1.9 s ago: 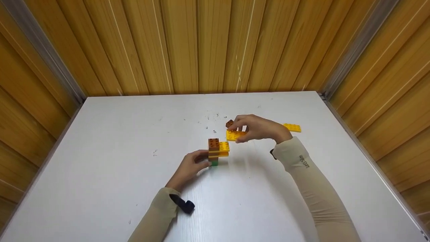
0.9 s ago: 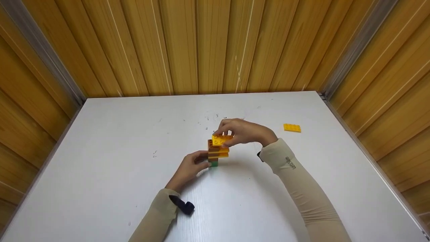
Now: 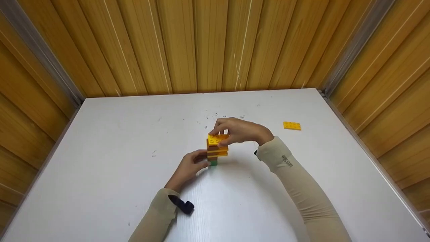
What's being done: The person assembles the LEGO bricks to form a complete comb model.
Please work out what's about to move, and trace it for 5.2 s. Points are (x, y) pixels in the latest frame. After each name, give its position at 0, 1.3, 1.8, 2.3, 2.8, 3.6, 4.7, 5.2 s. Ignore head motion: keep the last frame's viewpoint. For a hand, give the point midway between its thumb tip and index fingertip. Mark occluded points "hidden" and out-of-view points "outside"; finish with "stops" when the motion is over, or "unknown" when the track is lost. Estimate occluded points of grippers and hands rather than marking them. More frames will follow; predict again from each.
right hand: (218, 143) (217, 145) (218, 145) (218, 145) (218, 145) (219, 138) (232, 124) (234, 124)

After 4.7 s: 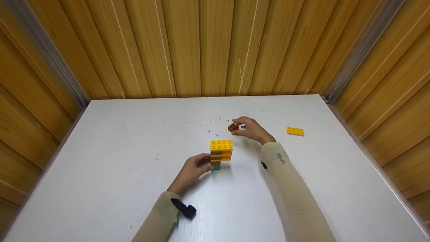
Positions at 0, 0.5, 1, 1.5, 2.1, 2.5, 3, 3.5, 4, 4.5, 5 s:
brown square LEGO brick: (233, 128) (233, 128) (234, 127) (234, 130) (236, 134) (239, 136) (239, 137) (240, 135) (238, 131) (233, 130) (227, 133)
right hand: (235, 129) (237, 129) (236, 129) (234, 133) (236, 138) (239, 139) (239, 139) (240, 137) (239, 135) (234, 134) (227, 137)

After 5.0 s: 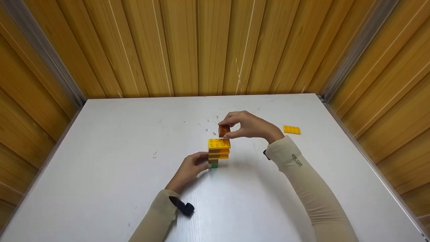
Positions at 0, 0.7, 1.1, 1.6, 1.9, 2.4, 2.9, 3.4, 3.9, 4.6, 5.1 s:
brown square LEGO brick: (224, 131) (216, 137) (214, 139) stops
right hand: (225, 135) (216, 142) (216, 143) (215, 145) (216, 144) (216, 145) (216, 145) (216, 145) (215, 145) (226, 137) (242, 128)

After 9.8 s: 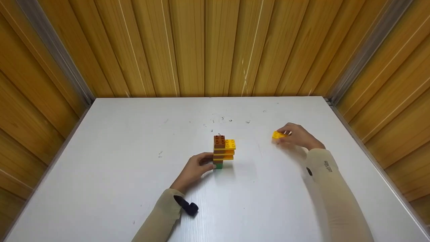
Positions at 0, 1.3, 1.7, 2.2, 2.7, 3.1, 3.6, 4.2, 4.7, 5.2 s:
yellow flat LEGO plate: (279, 135) (260, 133) (254, 132) (247, 132) (242, 131) (237, 132) (232, 132) (226, 135) (224, 137) (224, 138)
right hand: (282, 139) (261, 137) (254, 137) (247, 136) (242, 136) (236, 137) (232, 137) (226, 140) (224, 142) (223, 143)

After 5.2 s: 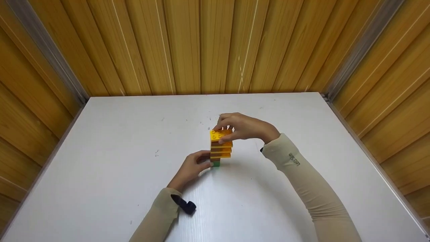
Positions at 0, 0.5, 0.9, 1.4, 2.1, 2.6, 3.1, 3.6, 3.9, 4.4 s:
brown square LEGO brick: (216, 143) (216, 144) (216, 144) (216, 144) (215, 144) (215, 144) (215, 143) (216, 143) (216, 142) (216, 134)
right hand: (221, 140) (221, 141) (222, 141) (222, 142) (222, 142) (222, 141) (221, 141) (222, 139) (227, 138) (235, 136)

